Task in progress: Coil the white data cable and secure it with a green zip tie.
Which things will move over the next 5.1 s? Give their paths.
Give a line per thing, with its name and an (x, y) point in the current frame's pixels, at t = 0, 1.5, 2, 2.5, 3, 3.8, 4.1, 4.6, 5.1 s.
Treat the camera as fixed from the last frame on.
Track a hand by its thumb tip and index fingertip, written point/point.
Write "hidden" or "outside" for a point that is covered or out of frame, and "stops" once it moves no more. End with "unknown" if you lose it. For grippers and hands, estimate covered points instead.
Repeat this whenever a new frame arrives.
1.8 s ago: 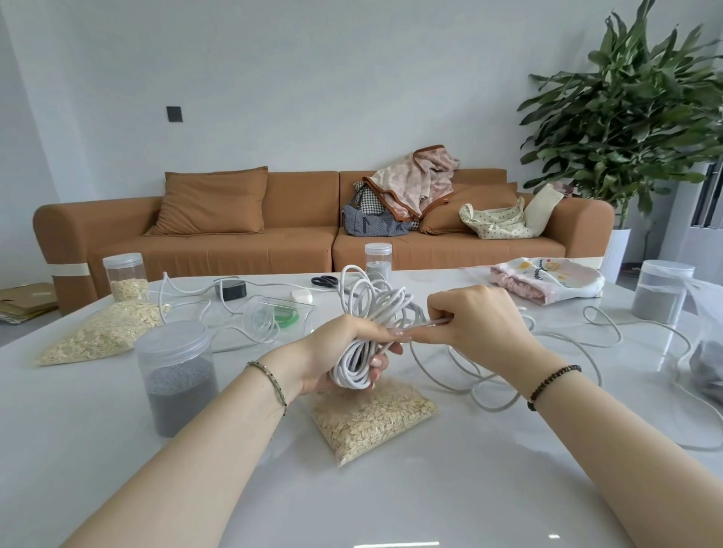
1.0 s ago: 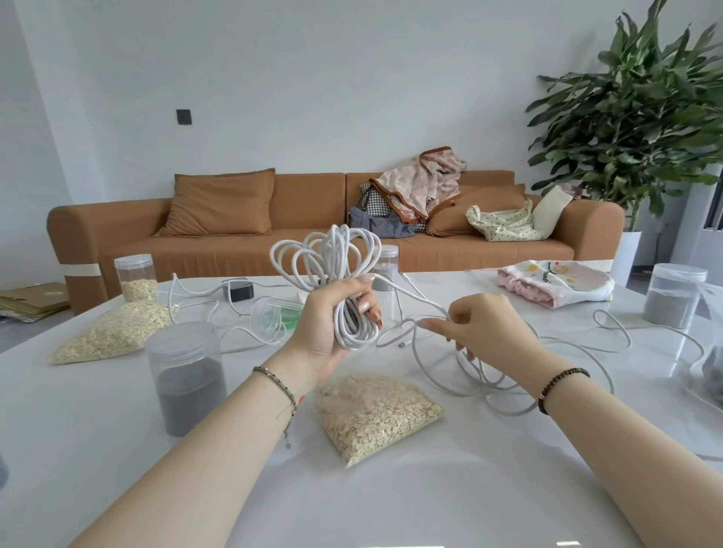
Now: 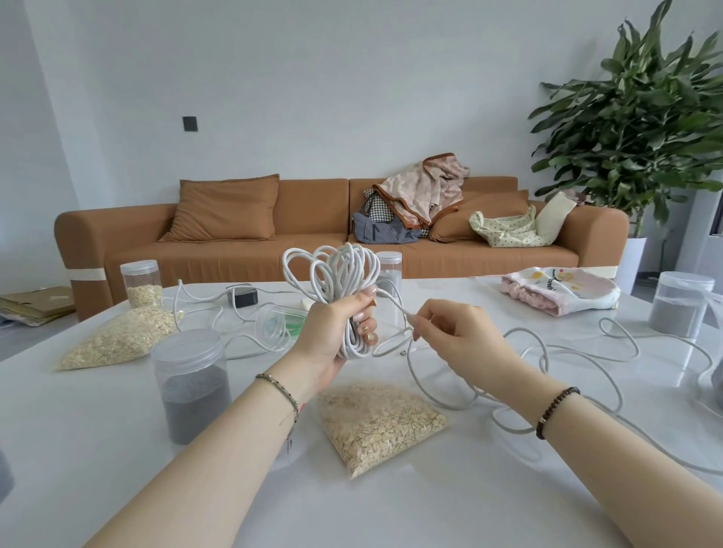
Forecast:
white data cable: (345, 296) (368, 307) (372, 297) (294, 271) (363, 296) (368, 296) (372, 289) (407, 331) (361, 295)
left hand: (373, 291)/(369, 300) (398, 320)/(390, 328) (368, 312)/(366, 331) (325, 274)/(327, 290) (391, 310)/(390, 313) (372, 302)/(362, 316) (396, 304)/(387, 299) (418, 344)/(392, 346) (386, 310)/(372, 325)
right hand: (413, 318)/(422, 340) (467, 263)/(466, 295) (419, 295)/(416, 309) (414, 303)/(400, 329) (457, 263)/(437, 275) (451, 275)/(429, 288) (428, 310)/(412, 318) (451, 283)/(434, 283) (408, 307)/(411, 330)

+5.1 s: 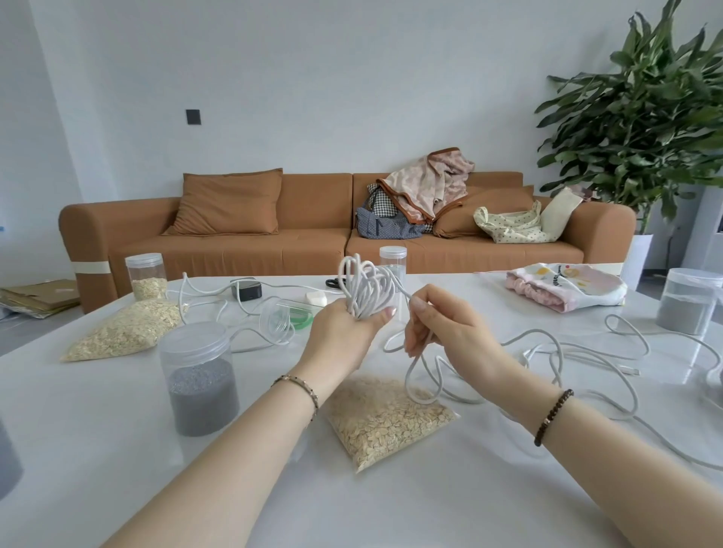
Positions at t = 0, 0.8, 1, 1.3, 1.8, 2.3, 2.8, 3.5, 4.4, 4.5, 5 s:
white data cable: (367, 289) (368, 301) (360, 295) (323, 287) (327, 279) (362, 292) (390, 320) (375, 315) (391, 311) (400, 332) (359, 299)
left hand: (392, 304)/(378, 320) (410, 288)/(404, 312) (392, 298)/(389, 313) (350, 269)/(356, 290) (339, 244)/(350, 272) (383, 269)/(384, 304) (426, 316)/(430, 325) (421, 317)/(408, 329) (397, 320)/(402, 320) (397, 334)/(380, 339) (331, 313)/(335, 323)
right hand: (415, 301)/(418, 324) (423, 323)/(398, 319) (394, 325)/(397, 331) (383, 330)/(397, 354) (394, 330)/(409, 359) (420, 312)/(424, 321) (431, 318)/(420, 320) (435, 302)/(453, 325) (446, 290)/(451, 306) (447, 287)/(455, 304) (407, 318)/(407, 335)

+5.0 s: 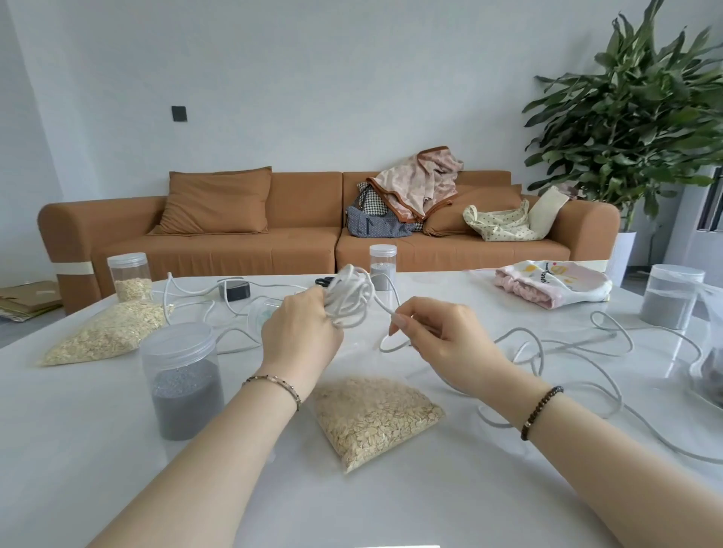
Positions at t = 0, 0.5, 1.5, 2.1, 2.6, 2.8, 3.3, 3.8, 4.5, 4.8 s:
white data cable: (348, 297) (356, 306) (311, 284) (330, 290) (277, 281) (291, 277) (368, 306) (380, 321) (363, 308) (336, 290)
left hand: (321, 312)/(324, 322) (391, 299)/(379, 312) (352, 286)/(346, 291) (354, 266)/(361, 288) (311, 254)/(307, 266) (322, 247)/(321, 252) (403, 316)/(415, 316) (413, 322)/(421, 341) (395, 297)/(391, 314) (362, 277)/(362, 283)
right hand: (396, 316)/(397, 332) (411, 295)/(413, 318) (378, 330)/(385, 340) (378, 336)/(395, 347) (388, 328)/(383, 346) (399, 314)/(384, 334) (406, 317)/(451, 325) (414, 302)/(444, 316) (421, 294)/(425, 318) (418, 296)/(420, 323)

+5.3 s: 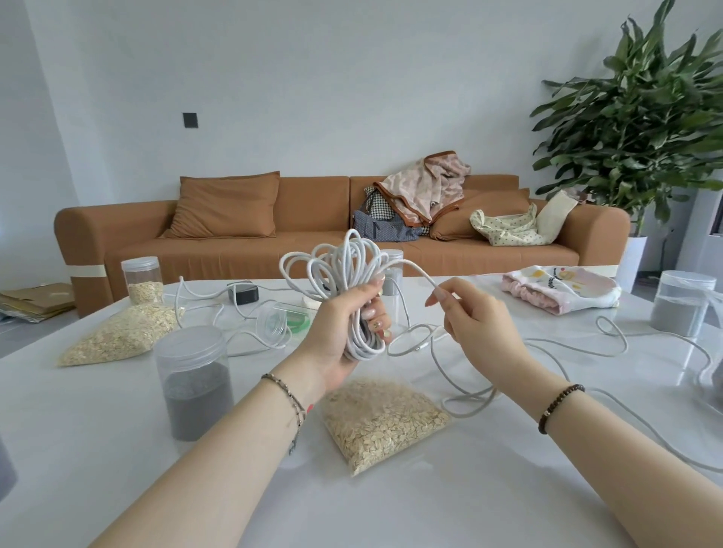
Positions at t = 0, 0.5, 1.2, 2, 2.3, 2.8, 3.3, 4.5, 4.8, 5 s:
white data cable: (350, 289) (408, 323) (367, 310) (373, 315) (387, 316) (412, 371) (416, 378) (411, 378) (414, 394) (413, 387)
left hand: (383, 281)/(379, 293) (422, 353)/(420, 345) (405, 294)/(393, 319) (404, 298)/(414, 314) (415, 301)/(419, 317) (448, 384)/(457, 386) (448, 386)/(464, 388) (448, 384)/(447, 381) (452, 409)/(447, 395) (447, 404)/(444, 394)
right hand: (441, 291)/(432, 309) (460, 270)/(455, 293) (404, 314)/(408, 323) (393, 329)/(385, 329) (422, 284)/(417, 263) (415, 321)/(390, 295) (404, 340)/(399, 306) (394, 315)/(392, 307) (402, 313)/(435, 336) (411, 309)/(453, 332)

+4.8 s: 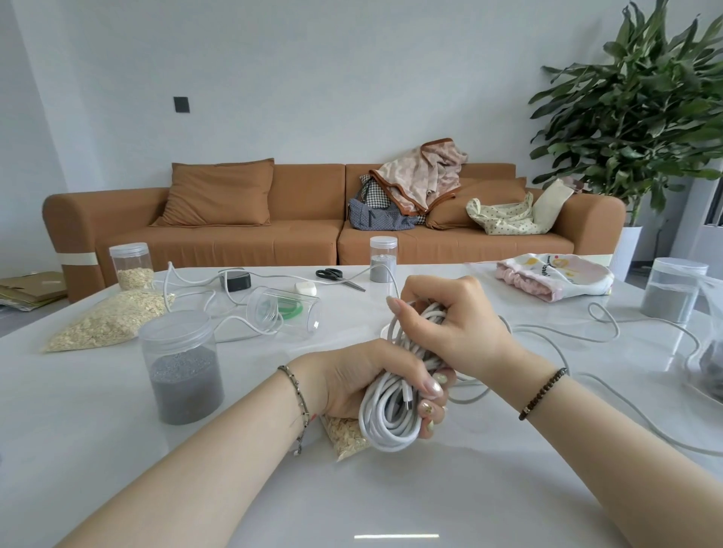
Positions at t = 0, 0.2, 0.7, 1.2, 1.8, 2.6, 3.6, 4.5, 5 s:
white data cable: (401, 379) (400, 371) (429, 344) (416, 335) (412, 334) (421, 333) (251, 249) (230, 248) (267, 257)
green zip tie: (287, 308) (287, 308) (287, 308) (287, 308) (287, 308) (287, 308) (287, 308) (295, 306) (357, 285)
clear open plastic jar: (282, 312) (282, 312) (282, 312) (282, 312) (282, 312) (282, 312) (292, 309) (282, 319) (226, 293)
left hand: (439, 393)/(435, 379) (434, 388)/(431, 378) (462, 363)/(447, 367) (450, 357)/(435, 354) (447, 356)/(447, 361) (447, 351)/(442, 358) (284, 256)/(278, 262) (264, 252)/(258, 256) (300, 262)/(295, 268)
right hand: (390, 297)/(424, 320) (400, 293)/(442, 317) (431, 262)/(473, 293) (395, 271)/(406, 288) (410, 276)/(388, 255) (415, 276)/(433, 276) (337, 299)/(323, 303) (321, 315)/(317, 318) (372, 220)/(375, 223)

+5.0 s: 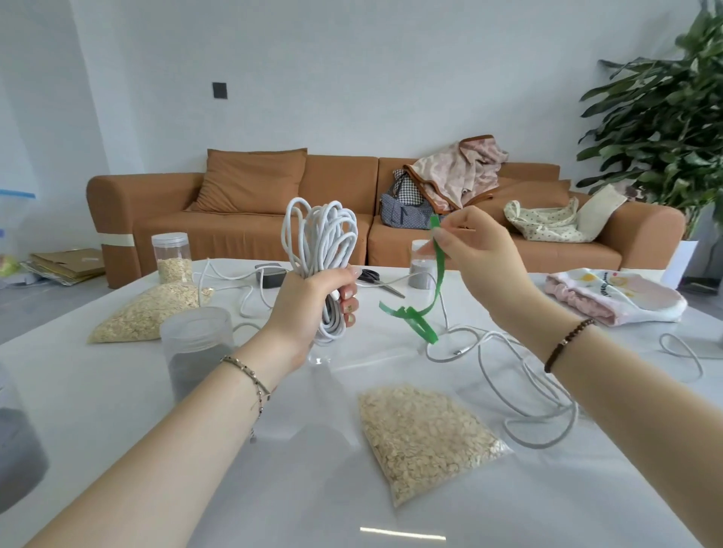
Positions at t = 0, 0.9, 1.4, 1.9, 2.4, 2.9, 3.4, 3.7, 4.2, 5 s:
white data cable: (323, 266) (348, 284) (353, 288) (350, 286) (350, 293) (396, 329) (406, 326) (408, 326) (415, 314) (417, 313)
green zip tie: (421, 305) (492, 306) (428, 337) (434, 327) (429, 335) (426, 348) (427, 347) (429, 350) (437, 340) (433, 344)
left hand: (356, 273)/(352, 280) (384, 289)/(372, 299) (389, 294)/(383, 304) (384, 293)/(375, 301) (386, 301)/(374, 305) (428, 356)/(422, 355) (422, 357)/(429, 345) (431, 361)/(430, 351) (431, 340)/(437, 309) (427, 338)/(429, 312)
right hand: (438, 231)/(442, 235) (443, 225)/(444, 226) (483, 176)/(487, 194) (433, 265)/(417, 265) (419, 269)/(423, 275) (421, 328)/(430, 332) (417, 325)/(427, 336) (418, 326)/(423, 335) (430, 316)/(434, 327) (427, 321)/(431, 331)

